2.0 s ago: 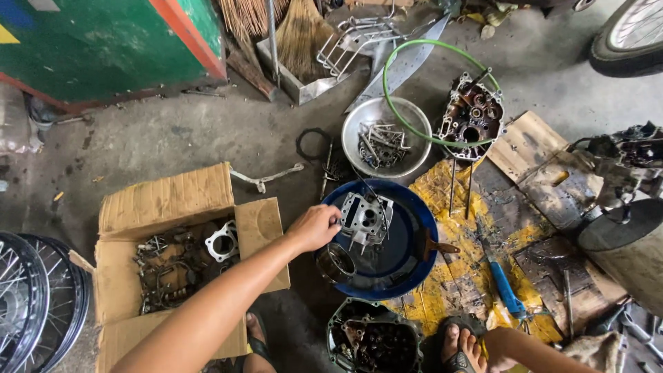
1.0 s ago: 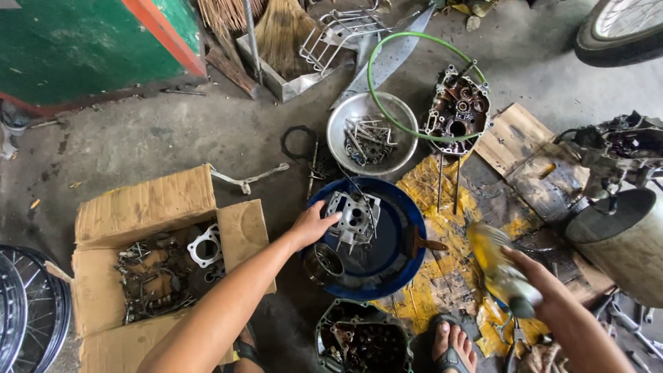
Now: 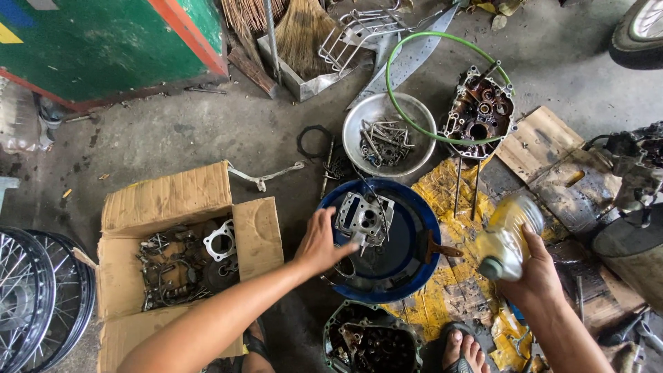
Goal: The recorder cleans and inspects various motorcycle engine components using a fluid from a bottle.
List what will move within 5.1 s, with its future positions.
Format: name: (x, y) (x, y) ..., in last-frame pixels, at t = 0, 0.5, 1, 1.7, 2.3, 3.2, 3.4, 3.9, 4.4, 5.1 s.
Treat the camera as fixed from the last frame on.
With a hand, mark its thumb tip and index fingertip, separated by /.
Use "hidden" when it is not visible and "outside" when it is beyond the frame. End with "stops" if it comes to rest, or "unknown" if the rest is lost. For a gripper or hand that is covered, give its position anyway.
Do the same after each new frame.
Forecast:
silver engine cylinder head: (365, 220) (373, 223) (372, 225) (371, 223) (364, 219) (365, 215) (365, 215) (365, 215) (371, 217) (387, 226)
plastic bottle of yellow fluid: (509, 236) (500, 206) (450, 230) (441, 227) (439, 235) (452, 235) (447, 237) (444, 242) (446, 240) (464, 230)
left hand: (360, 247)/(334, 212) (358, 212)/(351, 201) (366, 238)/(359, 202) (361, 241)/(356, 200) (353, 246)/(340, 195) (365, 248)/(360, 204) (377, 258)/(378, 217) (358, 262)/(367, 240) (362, 215)/(347, 199) (394, 231)/(367, 196)
right hand: (527, 230)/(506, 227) (489, 214)/(501, 198) (429, 247)/(440, 225) (422, 246)/(431, 227) (419, 256)/(427, 233) (427, 255)/(427, 237) (432, 255)/(428, 239) (428, 260)/(427, 241) (430, 260)/(427, 242) (447, 247)/(449, 228)

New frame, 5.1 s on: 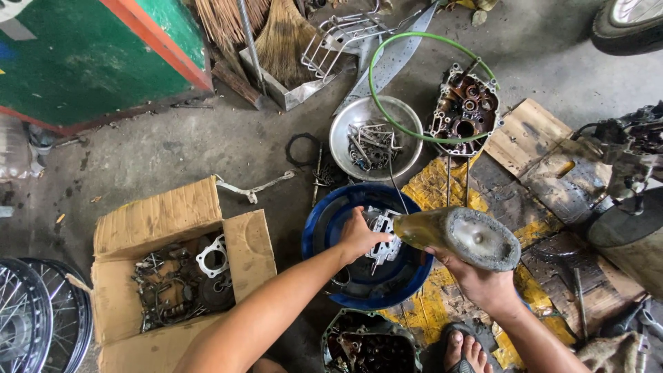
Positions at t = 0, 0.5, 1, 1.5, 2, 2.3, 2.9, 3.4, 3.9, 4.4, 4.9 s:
silver engine cylinder head: (382, 234) (387, 243) (363, 278) (350, 273) (339, 286) (344, 291) (347, 293) (349, 288) (355, 282) (350, 284) (344, 284)
plastic bottle of yellow fluid: (458, 236) (524, 258) (505, 336) (493, 291) (484, 300) (503, 294) (506, 299) (503, 307) (499, 318) (515, 310) (482, 311)
left hand: (391, 238)/(361, 204) (380, 234)/(351, 210) (386, 277)/(359, 240) (372, 279)/(344, 243) (370, 284)/(339, 249) (374, 285)/(343, 257) (377, 287)/(346, 259) (376, 289)/(346, 254) (375, 287)/(347, 249) (373, 285)/(343, 250) (372, 292)/(347, 246)
right hand: (441, 255)/(442, 235) (474, 273)/(477, 246) outside/(482, 307) (439, 327)/(467, 276) (441, 335)/(466, 281) (445, 325)/(473, 279) (449, 329)/(481, 282) (446, 340)/(481, 290) (444, 336)/(457, 301) (461, 339)/(490, 295) (438, 352)/(470, 295)

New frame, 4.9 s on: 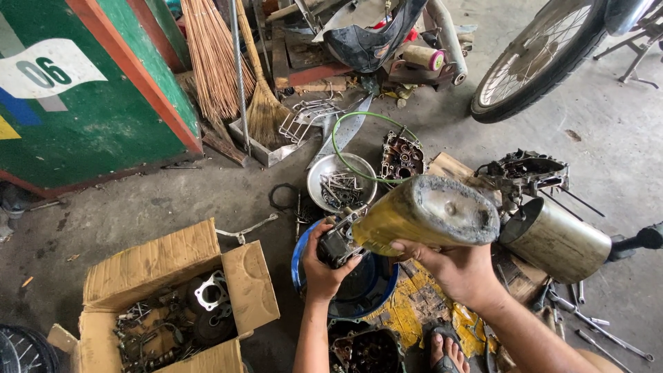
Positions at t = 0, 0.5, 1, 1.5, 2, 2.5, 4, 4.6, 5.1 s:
silver engine cylinder head: (341, 239) (346, 247) (348, 239) (349, 225) (341, 229) (342, 228) (359, 232) (362, 231) (347, 232)
plastic bottle of yellow fluid: (426, 216) (417, 234) (411, 236) (399, 247) (403, 247) (403, 235) (406, 260) (384, 262) (383, 249)
left hand: (357, 257)/(335, 228) (369, 259)/(348, 226) (375, 252)/(347, 224) (350, 235)/(330, 226) (333, 233)/(340, 230) (338, 248)/(328, 230) (327, 243)/(353, 235) (347, 239)/(342, 228) (349, 241)/(332, 223)
right hand: (408, 246)/(418, 212) (400, 261)/(400, 235) (398, 262)/(398, 235) (391, 272)/(386, 248) (393, 275)/(390, 247) (389, 268)/(391, 238) (394, 281)/(386, 263) (378, 283)/(382, 249) (381, 275)/(379, 245)

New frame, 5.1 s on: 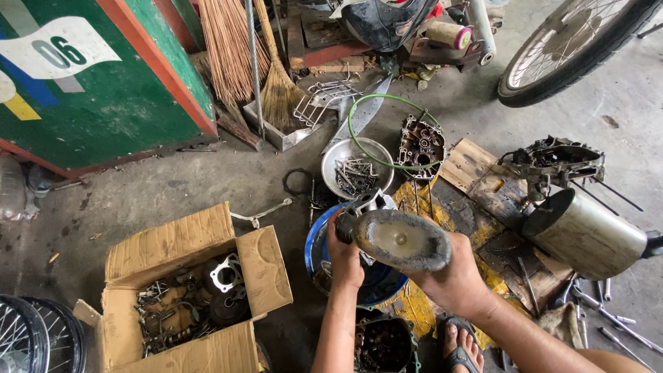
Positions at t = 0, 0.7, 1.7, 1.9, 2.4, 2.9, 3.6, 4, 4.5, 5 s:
silver engine cylinder head: (362, 219) (364, 231) (361, 235) (356, 236) (356, 235) (349, 243) (351, 258) (348, 260) (337, 244) (338, 229)
plastic bottle of yellow fluid: (400, 239) (435, 222) (442, 213) (440, 212) (426, 219) (450, 206) (441, 227) (437, 224) (425, 238) (419, 240)
left hand: (364, 229)/(346, 210) (365, 242)/(346, 210) (367, 257)/(350, 217) (354, 254)/(339, 214) (353, 253)/(339, 213) (319, 257)/(333, 228) (318, 262)/(341, 236) (309, 260)/(339, 230) (300, 253)/(324, 231) (312, 240)/(327, 224)
right hand: (397, 266)/(396, 234) (415, 246)/(415, 224) (421, 241)/(427, 212) (418, 241)/(425, 212) (408, 248)/(407, 224) (431, 237)/(440, 205) (418, 257)/(416, 231) (422, 255)/(420, 221) (407, 267)/(404, 240) (404, 271)/(405, 237)

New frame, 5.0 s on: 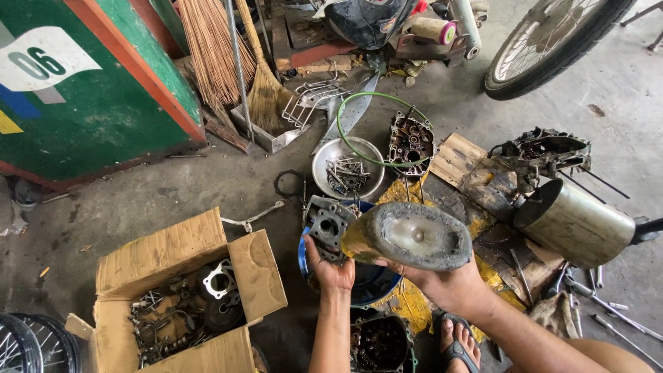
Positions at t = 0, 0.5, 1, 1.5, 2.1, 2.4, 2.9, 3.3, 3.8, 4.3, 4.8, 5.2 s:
silver engine cylinder head: (330, 228) (334, 228) (338, 239) (354, 250) (362, 244) (354, 251) (338, 253) (334, 255) (339, 260) (333, 265) (332, 262) (340, 262)
plastic bottle of yellow fluid: (407, 237) (416, 214) (425, 211) (401, 232) (404, 233) (409, 222) (430, 199) (423, 227) (419, 230) (419, 237) (410, 244) (416, 240)
left hand: (305, 241)/(320, 224) (306, 236)/(327, 219) (300, 235)/(331, 218) (322, 234)/(346, 231) (360, 234)/(344, 223) (344, 245)/(349, 230) (310, 250)/(327, 230) (312, 259)/(326, 226) (312, 262)/(333, 226) (307, 267)/(339, 220) (305, 264)/(339, 217) (305, 263)/(344, 216)
right hand: (393, 269)/(393, 235) (394, 243)/(402, 207) (434, 197)/(433, 203) (406, 215)/(390, 223) (411, 220)/(404, 224) (416, 206)/(412, 214) (408, 220)/(413, 199) (391, 264)/(392, 238) (392, 265)/(389, 242) (390, 280)/(384, 257) (388, 282)/(375, 263) (389, 269)/(379, 255)

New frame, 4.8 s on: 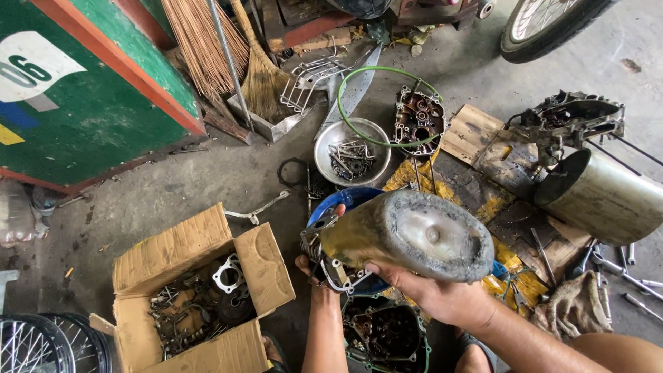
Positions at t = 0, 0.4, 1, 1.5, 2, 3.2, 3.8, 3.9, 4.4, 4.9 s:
silver engine cylinder head: (331, 255) (338, 256) (325, 246) (328, 229) (329, 229) (340, 244) (346, 250) (346, 250) (340, 244) (325, 243)
plastic bottle of yellow fluid: (409, 236) (415, 233) (402, 240) (395, 249) (405, 233) (407, 233) (419, 207) (416, 211) (406, 236) (395, 240)
left hand: (304, 259)/(338, 207) (302, 258)/(341, 207) (300, 254)/(335, 203) (303, 234)/(322, 204) (306, 225)/(325, 217) (315, 243)/(334, 223) (346, 239)/(366, 224) (346, 240)/(367, 226) (313, 227)/(338, 209) (301, 235)/(322, 220)
right hand: (387, 277)/(372, 259) (386, 265)/(376, 250) (390, 283)/(386, 242) (384, 289)/(374, 262) (391, 272)/(391, 224) (384, 273)/(377, 250) (393, 245)/(397, 219) (393, 247)/(396, 221) (388, 270)/(379, 247) (391, 278)/(407, 224)

